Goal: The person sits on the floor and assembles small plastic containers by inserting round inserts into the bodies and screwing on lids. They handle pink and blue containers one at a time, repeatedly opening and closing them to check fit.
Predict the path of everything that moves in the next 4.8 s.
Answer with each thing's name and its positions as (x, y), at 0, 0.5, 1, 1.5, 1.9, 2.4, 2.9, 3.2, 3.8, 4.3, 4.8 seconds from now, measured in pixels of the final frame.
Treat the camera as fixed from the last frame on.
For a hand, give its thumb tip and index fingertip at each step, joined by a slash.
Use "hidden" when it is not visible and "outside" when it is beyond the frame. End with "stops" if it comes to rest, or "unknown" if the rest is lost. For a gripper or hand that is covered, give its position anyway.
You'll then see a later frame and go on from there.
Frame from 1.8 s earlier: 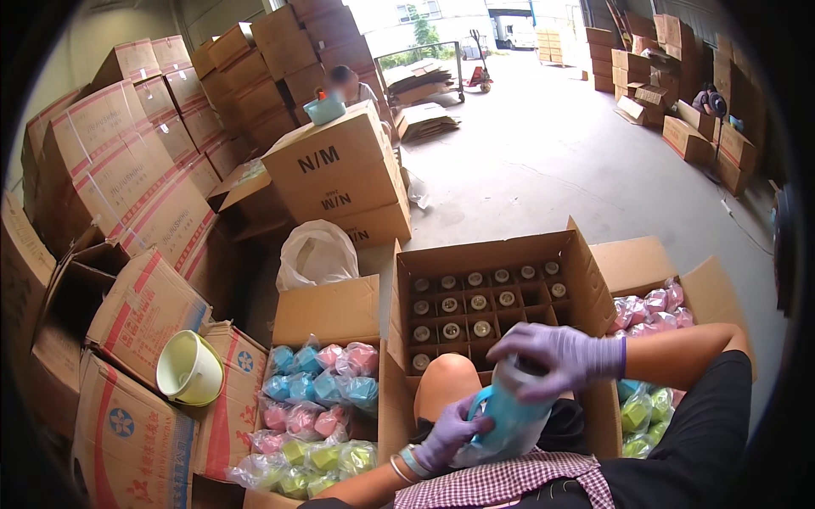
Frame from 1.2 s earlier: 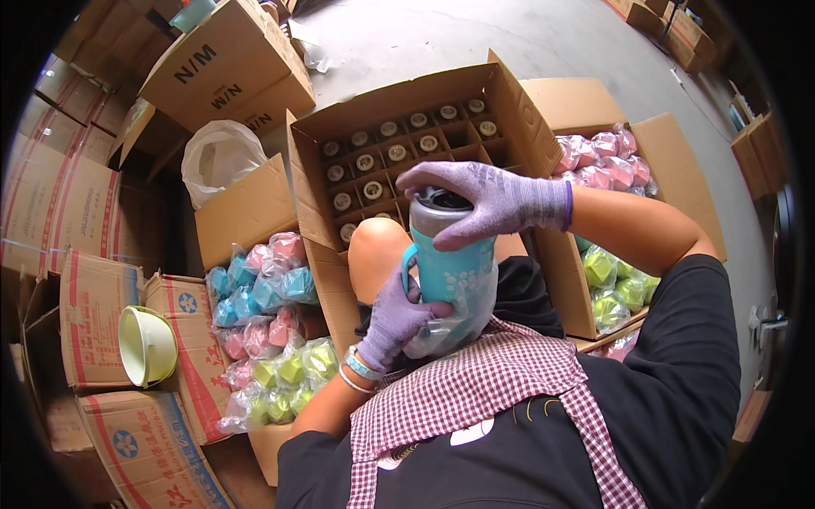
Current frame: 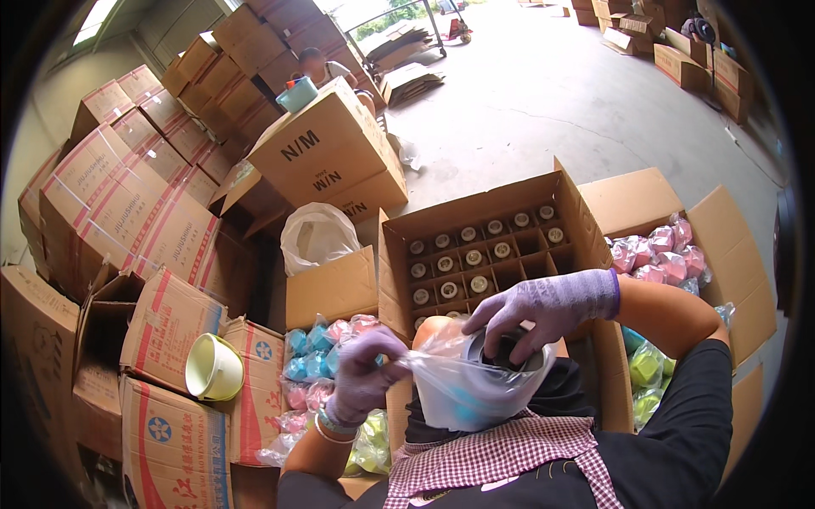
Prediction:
blue thermos in clear plastic bag: (478, 379) (484, 380) (443, 377) (435, 388) (478, 345) (725, 292) (725, 302) (714, 307) (711, 317) (714, 319) (717, 322)
pink thermos body in clear plastic bag: (680, 230) (680, 230) (680, 230) (680, 230) (680, 230) (680, 230) (680, 230) (680, 230) (680, 230) (689, 237) (699, 245)
left hand: (425, 375)/(415, 368) (445, 334)/(439, 326) (410, 408)/(403, 357) (376, 421)/(381, 417) (351, 375)/(384, 372) (426, 320)/(444, 327) (390, 231)/(370, 175) (372, 98)/(352, 44) unknown
right hand: (517, 362)/(495, 358) (506, 360)/(503, 332) (530, 328)/(517, 314) (463, 394)/(453, 390) (510, 369)/(502, 349) (725, 313)/(730, 315) (718, 321)/(716, 322) (712, 328)/(709, 329) (687, 317)/(690, 322) (668, 260)/(674, 255) (708, 244)/(707, 222)

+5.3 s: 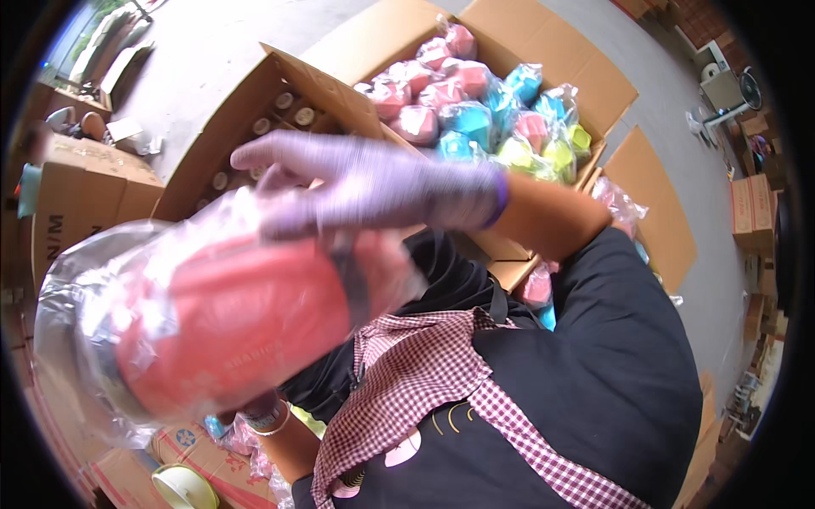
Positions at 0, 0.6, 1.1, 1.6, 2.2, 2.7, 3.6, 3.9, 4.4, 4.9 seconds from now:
pink thermos body in clear plastic bag: (248, 318) (277, 318) (250, 349) (250, 325) (206, 299) (244, 293) stops
gray round screw-on cap: (112, 369) (228, 278) (215, 287) (215, 253) (180, 267) (205, 268) (168, 234) (160, 236) (166, 238) (185, 282)
left hand: (240, 355)/(199, 305) (338, 337)/(257, 329) (223, 323)/(223, 304) (228, 313)/(188, 263) (208, 343)/(196, 274) (225, 361)/(215, 279) (170, 246)/(144, 228) (172, 240)/(158, 239) (180, 242)/(160, 250) (166, 297)/(171, 277)
right hand: (278, 251)/(239, 148) (341, 326)/(311, 303) (224, 296)/(206, 273) (219, 197)/(220, 207) (228, 187)/(223, 207) (233, 225)/(229, 228) (173, 205)/(168, 201) (185, 241)/(159, 216) (185, 231)/(182, 220) (257, 235)/(250, 231)

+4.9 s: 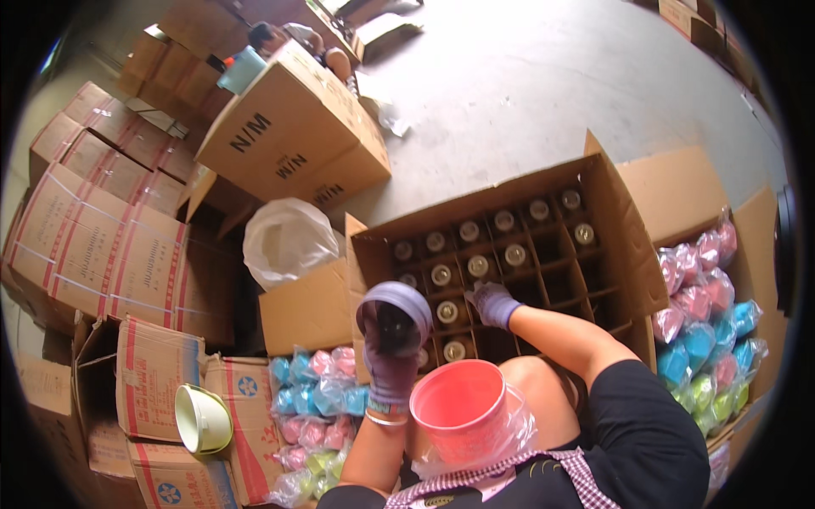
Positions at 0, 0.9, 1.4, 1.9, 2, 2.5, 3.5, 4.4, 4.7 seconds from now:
pink thermos body in clear plastic bag: (463, 417) (451, 444) (458, 444) stops
gray round screw-on cap: (393, 318) (280, 383) (309, 384) (421, 336) (450, 364) (448, 392) (451, 390) (442, 389) (437, 395)
silver glass thermos liner: (481, 296) (393, 371) (449, 406) (456, 406) (456, 406) hidden hidden hidden hidden
left hand: (364, 318)/(380, 298) (336, 371)/(365, 336) (280, 369)/(323, 361) (399, 384)/(390, 326) (433, 405)/(425, 340) (414, 433)/(435, 383) (436, 423)/(443, 379) (412, 416)/(435, 372) (414, 428)/(433, 382)
right hand: (477, 306)/(470, 295) (499, 450)/(481, 366) (450, 403)/(438, 384) (484, 324)/(471, 293) (486, 337)/(465, 302) (478, 415)/(452, 375) (479, 409)/(456, 374) (439, 415)/(432, 370) (444, 424)/(433, 381)

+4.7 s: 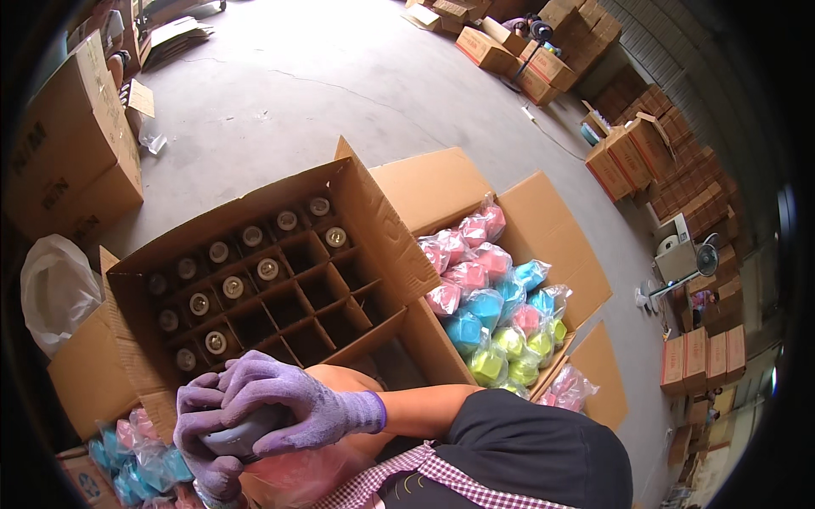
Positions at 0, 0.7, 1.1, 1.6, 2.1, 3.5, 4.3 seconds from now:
pink thermos body in clear plastic bag: (290, 473) (290, 473) (290, 473) (286, 459) (307, 476) (324, 472) outside
gray round screw-on cap: (242, 430) (249, 406) (247, 430) (249, 409) (257, 421) (303, 484) outside
left hand: (242, 472)/(231, 417) (219, 394)/(220, 356) (182, 406)/(206, 367) (179, 404)/(210, 369) (245, 441)/(235, 407) (285, 413)/(274, 378) outside/(323, 460)
right hand: (267, 458)/(230, 416) (277, 501)/(221, 461) (329, 505)/(261, 455) outside/(278, 504) (255, 410)/(232, 390) (325, 502)/(302, 496) outside

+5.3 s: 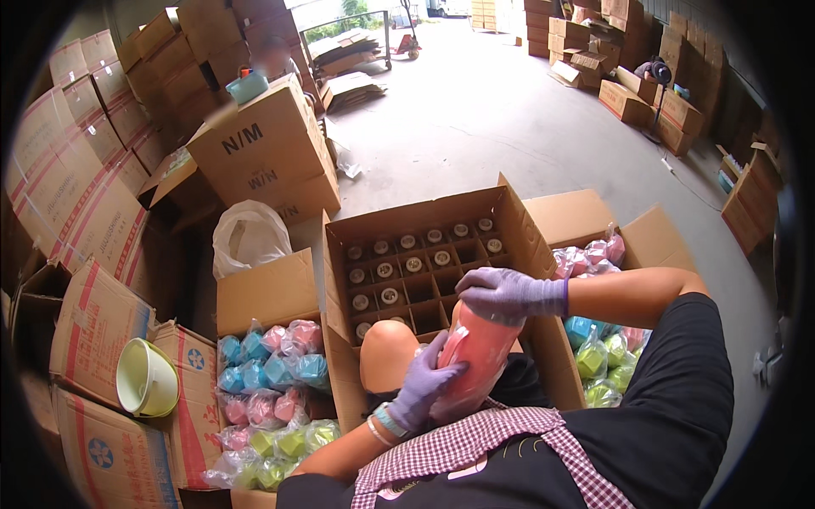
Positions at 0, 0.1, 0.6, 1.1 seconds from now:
pink thermos body in clear plastic bag: (474, 356) (451, 376) stops
gray round screw-on cap: (494, 305) (466, 337) (475, 349) (463, 339)
left hand: (467, 371)/(454, 332) (445, 386)/(448, 345) (440, 397)/(445, 356) (446, 399)/(429, 356)
right hand: (471, 310)/(461, 301) (475, 365)/(438, 324) (486, 357)/(462, 328) (465, 338)/(457, 328)

